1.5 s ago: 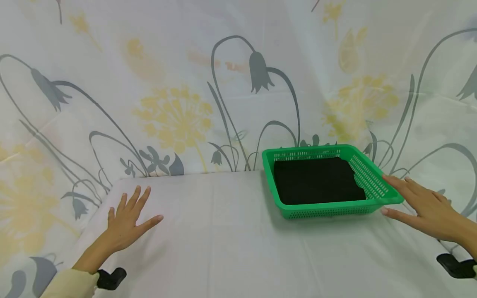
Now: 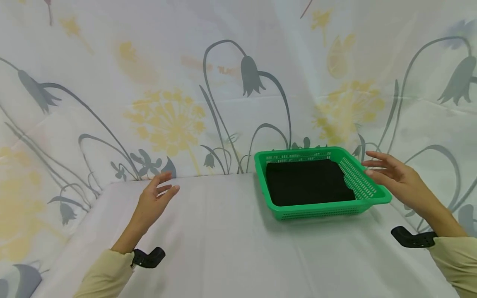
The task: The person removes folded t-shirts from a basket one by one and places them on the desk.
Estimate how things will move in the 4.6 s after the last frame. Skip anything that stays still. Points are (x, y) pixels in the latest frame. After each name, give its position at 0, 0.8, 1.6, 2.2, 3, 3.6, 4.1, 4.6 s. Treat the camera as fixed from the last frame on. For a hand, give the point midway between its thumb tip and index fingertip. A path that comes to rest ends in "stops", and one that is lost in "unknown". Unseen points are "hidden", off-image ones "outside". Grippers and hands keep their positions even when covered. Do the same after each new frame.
left hand: (179, 179) (205, 164) (236, 155) (262, 156) (283, 160) (288, 163) (289, 167) (288, 169)
right hand: (367, 163) (362, 156) (357, 154) (358, 158) (353, 160) (347, 163) (343, 164) (340, 165)

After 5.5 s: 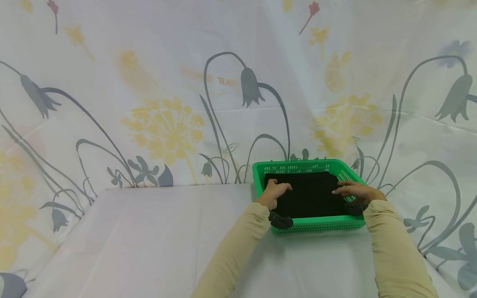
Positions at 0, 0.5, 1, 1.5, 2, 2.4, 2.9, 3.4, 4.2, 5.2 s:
black folded t-shirt: (307, 195) (307, 195) (307, 194) (307, 195) (308, 194) (308, 194) (310, 193) (312, 191) (312, 187) (313, 178)
left hand: (286, 182) (286, 180) (289, 182) (289, 183) (290, 184) (289, 183) (291, 180) (290, 176) (287, 168) (285, 160)
right hand: (338, 187) (337, 189) (335, 187) (334, 188) (332, 186) (331, 184) (332, 180) (334, 175) (335, 165) (341, 156)

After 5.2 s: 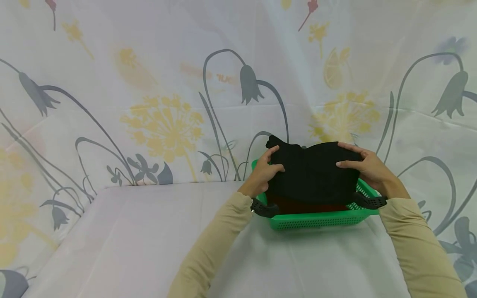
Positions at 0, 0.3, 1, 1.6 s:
black folded t-shirt: (312, 175) (309, 173) (299, 175) (281, 175)
left hand: (284, 157) (280, 156) (267, 156) (248, 157)
right hand: (339, 152) (339, 153) (330, 155) (314, 152)

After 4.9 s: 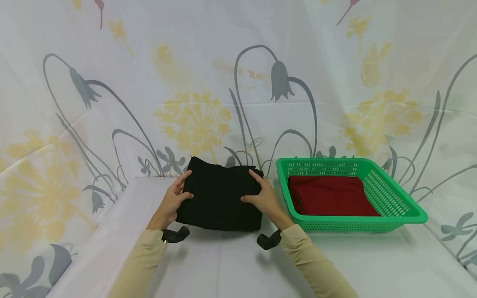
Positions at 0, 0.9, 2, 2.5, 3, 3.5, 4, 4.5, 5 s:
black folded t-shirt: (221, 197) (216, 205) stops
left hand: (196, 182) (193, 191) (191, 202) (190, 203) (188, 197) (191, 194) (198, 191) (208, 186) (220, 182)
right hand: (248, 183) (243, 192) (245, 197) (248, 196) (248, 193) (242, 194) (244, 193) (255, 188) (271, 184)

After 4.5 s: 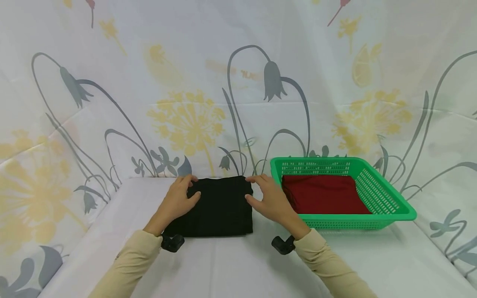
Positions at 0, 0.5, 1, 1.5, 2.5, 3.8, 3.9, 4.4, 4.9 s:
left hand: (202, 186) (213, 181) (231, 174) (251, 167) (284, 163) (302, 165) (304, 167) (304, 170) (302, 175)
right hand: (248, 188) (264, 183) (289, 176) (315, 168) (359, 156) (352, 163) (352, 164) (356, 173) (357, 182)

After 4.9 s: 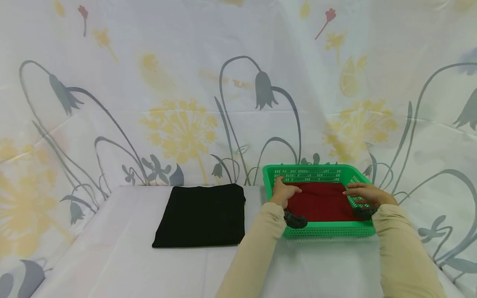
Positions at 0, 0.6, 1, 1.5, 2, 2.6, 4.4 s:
dark red folded t-shirt: (315, 202) (315, 202) (315, 202) (316, 203) (316, 203) (317, 202) (324, 197)
right hand: (347, 189) (343, 193) (344, 196) (343, 198) (341, 197) (339, 199) (339, 182)

